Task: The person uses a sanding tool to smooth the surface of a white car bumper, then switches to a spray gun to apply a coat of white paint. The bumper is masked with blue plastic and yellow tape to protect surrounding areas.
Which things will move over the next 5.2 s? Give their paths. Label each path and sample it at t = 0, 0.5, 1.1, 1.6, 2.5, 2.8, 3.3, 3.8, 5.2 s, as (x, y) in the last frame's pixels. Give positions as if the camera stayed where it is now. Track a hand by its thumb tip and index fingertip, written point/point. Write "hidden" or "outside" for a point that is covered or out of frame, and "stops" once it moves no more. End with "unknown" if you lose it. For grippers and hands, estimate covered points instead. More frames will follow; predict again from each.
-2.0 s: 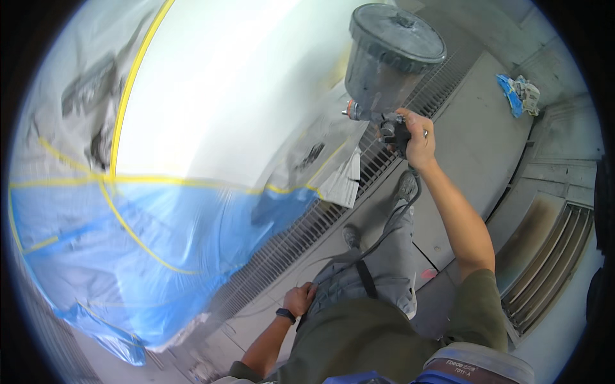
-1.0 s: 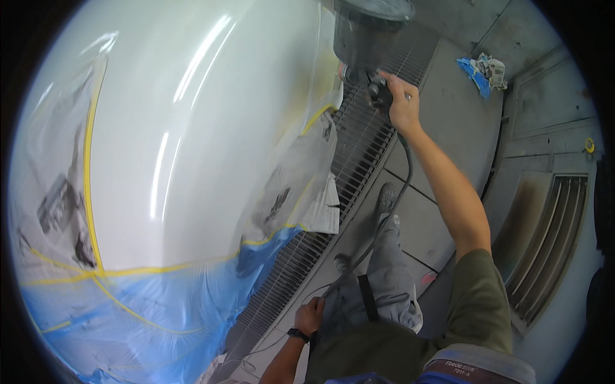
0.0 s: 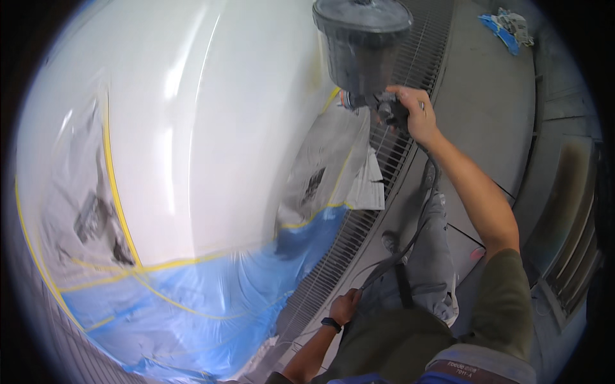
gray spray gun with paint cup: (365, 77) outside (366, 168) (348, 148) outside outside outside (373, 41) (373, 61)
long gray air hose: (402, 252) (416, 187) (385, 281) (391, 271) (445, 161) (458, 114) (431, 89) (435, 113) (428, 124)
left hand: (360, 293)/(358, 292) (376, 262)/(372, 265) (353, 307)/(350, 306) (355, 307)/(352, 306) (398, 218)/(392, 224) (420, 178)/(415, 184) (403, 152)/(397, 155) (408, 159)/(403, 161) (410, 164)/(406, 167)
right hand: (398, 87)/(377, 93) outside (386, 190)/(372, 181) (378, 160)/(366, 157) outside/(412, 8) outside outside (400, 45)/(379, 45) (399, 57)/(382, 62)

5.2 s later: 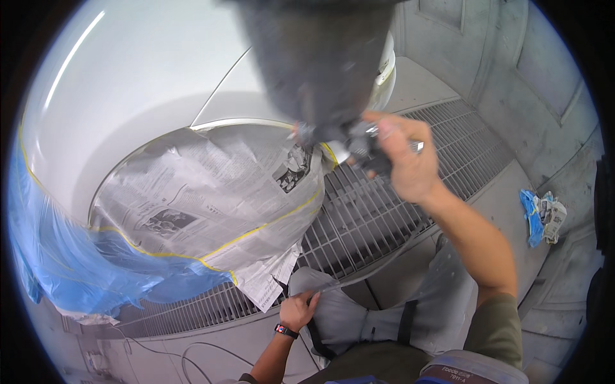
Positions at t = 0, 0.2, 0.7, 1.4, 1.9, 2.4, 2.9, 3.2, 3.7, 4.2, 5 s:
gray spray gun with paint cup: (329, 101) (321, 100) (437, 52) (361, 134) (438, 93) (401, 124) (415, 96) (437, 83) (402, 132) (409, 124) (372, 158)
long gray air hose: (380, 267) (375, 268) (406, 255) (373, 280) (389, 262) (372, 277) (392, 255) (400, 234) (377, 271) (384, 259) (369, 283)
left hand: (318, 295)/(312, 294) (318, 299)/(311, 299) (327, 295)/(320, 294) (321, 302)/(315, 302) (320, 300)/(314, 299) (290, 298)/(284, 300) (317, 294)/(310, 297) (330, 285)/(323, 287) (315, 297)/(308, 301) (323, 296)/(316, 298) (317, 300)/(309, 305)
right hand: (380, 117)/(350, 117) (371, 113)/(345, 120) (460, 60)/(438, 65) (401, 148)/(379, 146) (456, 105)/(434, 103) (423, 148)/(405, 147) (435, 110)/(415, 111) (455, 88)/(438, 87) (423, 147)/(407, 145) (427, 136)/(411, 136) (399, 169)/(387, 169)

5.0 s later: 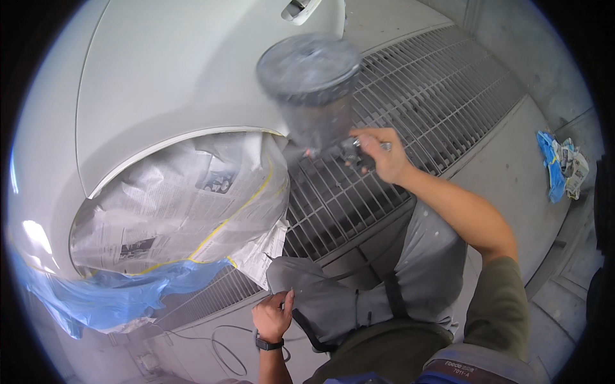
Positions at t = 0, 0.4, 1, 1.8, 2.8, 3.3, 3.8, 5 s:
gray spray gun with paint cup: (322, 123) (380, 65) outside outside outside outside outside (345, 10)
long gray air hose: (351, 267) (374, 235) (416, 184) (444, 162) (320, 304) (330, 294) (356, 315) (382, 211)
left hand: (291, 293)/(286, 298) (300, 286)/(295, 290) (322, 260)/(316, 275) (333, 253)/(329, 266) (232, 354)/(226, 365) (229, 344)/(229, 355) (242, 350)/(239, 359) (349, 292)/(348, 307)
right hand: (361, 132)/(348, 133) (403, 79)/(387, 81) outside outside outside/(360, 6) outside outside (385, 12)/(357, 27)

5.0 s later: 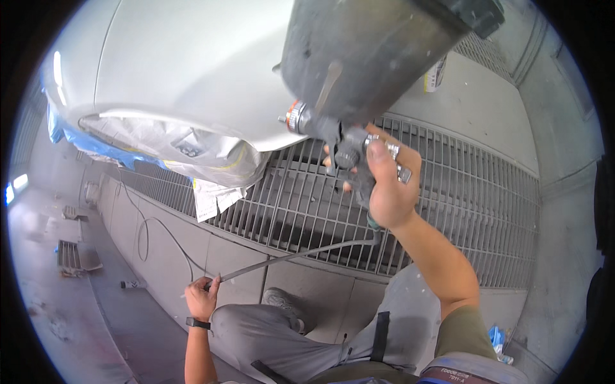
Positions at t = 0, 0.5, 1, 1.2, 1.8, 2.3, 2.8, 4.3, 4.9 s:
gray spray gun with paint cup: (346, 101) (444, 158) (331, 196) (309, 221) (251, 208) (260, 210) (303, 206) (350, 179) (387, 166)
long gray air hose: (293, 255) (295, 262) (310, 283) (309, 280) (299, 279) (303, 281) (313, 281) (330, 274) (338, 270)
left hand: (218, 279)/(211, 286) (216, 284)/(208, 291) (261, 305)/(247, 308) (279, 318)/(264, 316) (265, 328)/(251, 331) (265, 329)/(251, 331) (262, 330)/(250, 331) (264, 314)/(249, 319) (264, 316)/(249, 320)
right hand: (381, 137)/(351, 125) (413, 203)/(410, 180) (355, 223)/(351, 198) (350, 219)/(333, 199) (292, 209)/(269, 190) (303, 215)/(281, 194) (329, 212)/(318, 188) (382, 193)/(383, 166) (411, 191)/(423, 158)

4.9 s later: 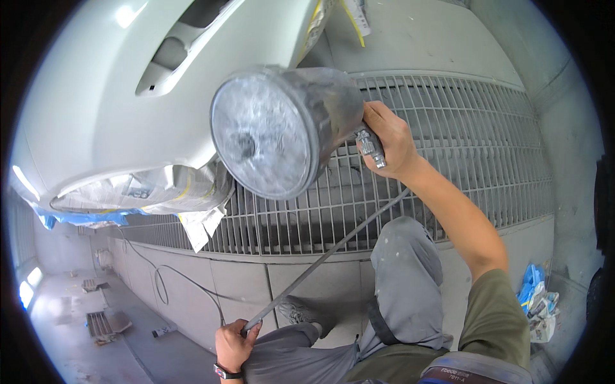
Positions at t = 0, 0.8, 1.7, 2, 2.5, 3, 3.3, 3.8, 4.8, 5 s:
gray spray gun with paint cup: (312, 120) (164, 298) (62, 326) (61, 304) (65, 250) (57, 244) (62, 240) (62, 230) (64, 231) (67, 229)
long gray air hose: (327, 254) (206, 335) (132, 328) (102, 321) (91, 297) (84, 278) (85, 269) (90, 261) (92, 241) (91, 238)
left hand: (261, 326)/(247, 333) (276, 318)/(269, 319) (128, 329)/(130, 329) (96, 318)/(98, 319) (82, 295)/(83, 296) (78, 276)/(79, 277) (80, 269)/(80, 270) (85, 260)/(86, 261) (84, 230)/(85, 230) (84, 225)/(84, 225)
right hand: (361, 138)/(347, 91) (194, 286)/(149, 276) (63, 314)/(55, 307) (60, 296)/(55, 290) (69, 265)/(70, 263) (56, 252)/(61, 248) (59, 243)/(65, 242) (61, 235)/(65, 234) (64, 237)/(68, 232) (67, 235)/(71, 231)

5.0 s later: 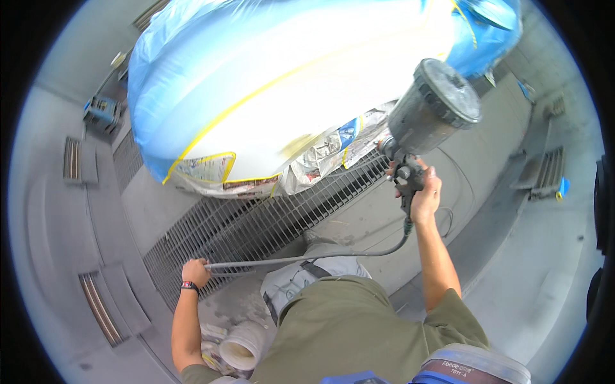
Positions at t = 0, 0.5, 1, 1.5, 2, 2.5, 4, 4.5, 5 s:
gray spray gun with paint cup: (418, 127) (386, 217) (421, 187) (368, 150) (341, 133) (392, 126) (381, 152) (320, 174) (385, 164)
long gray air hose: (312, 257) (261, 275) (281, 275) (296, 274) (299, 268) (315, 261) (309, 264) (279, 280) (300, 253)
left hand: (207, 264)/(205, 266) (166, 232)/(164, 234) (190, 257)/(188, 255) (217, 277)/(214, 275) (218, 279)/(216, 277) (229, 280)/(225, 279) (236, 283)/(231, 282) (227, 295)/(222, 292) (236, 278)/(229, 278)
right hand: (433, 165)/(402, 156) (380, 259)/(369, 230) (409, 240)/(400, 206) (378, 172)/(364, 167) (359, 150)/(343, 148) (397, 149)/(387, 140) (387, 174)/(376, 166) (337, 193)/(325, 188) (401, 171)/(389, 158)

